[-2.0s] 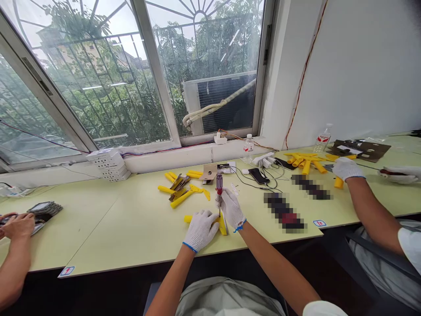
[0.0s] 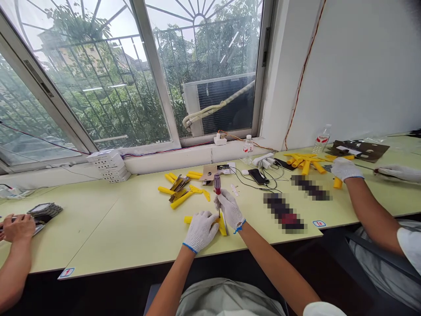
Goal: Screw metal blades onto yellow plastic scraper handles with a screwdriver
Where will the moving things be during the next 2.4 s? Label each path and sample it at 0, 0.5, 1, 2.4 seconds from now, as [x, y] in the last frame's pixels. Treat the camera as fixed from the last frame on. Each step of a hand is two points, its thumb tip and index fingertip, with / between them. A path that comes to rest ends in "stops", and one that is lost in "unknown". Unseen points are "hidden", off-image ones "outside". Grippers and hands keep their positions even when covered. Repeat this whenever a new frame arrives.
yellow scraper with metal blade: [209, 222] [210, 223] [210, 223] [208, 206]
left hand: [217, 223]/[219, 220] [217, 223]/[218, 221] [218, 223]/[219, 219] [216, 207]/[218, 205]
right hand: [219, 191]/[214, 192] [217, 192]/[214, 191] [214, 176]/[213, 173] unknown

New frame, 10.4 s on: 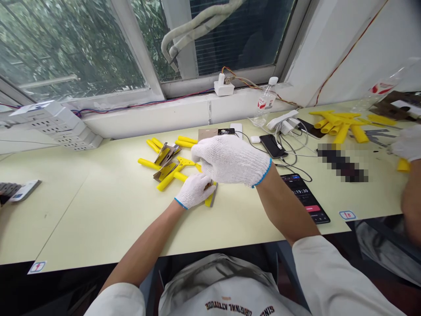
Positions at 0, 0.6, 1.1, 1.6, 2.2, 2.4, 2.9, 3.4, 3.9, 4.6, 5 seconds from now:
right hand: [200, 159]/[213, 160] [202, 161]/[205, 157] [207, 144]/[231, 156] [201, 158]/[204, 149] [199, 143]/[212, 151] [199, 152]/[206, 153] [207, 155]/[216, 166] [199, 150]/[209, 147] [201, 159]/[203, 156] [202, 148]/[208, 146] [208, 152]/[232, 161]

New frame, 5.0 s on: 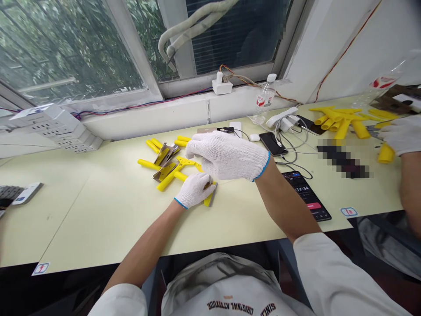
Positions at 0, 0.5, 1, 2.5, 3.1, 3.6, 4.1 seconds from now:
right hand: [205, 152]/[230, 160] [195, 153]/[208, 150] [200, 155]/[201, 155] [199, 160]/[220, 163] [202, 154]/[198, 154] [201, 158]/[194, 164] [200, 149]/[198, 153]

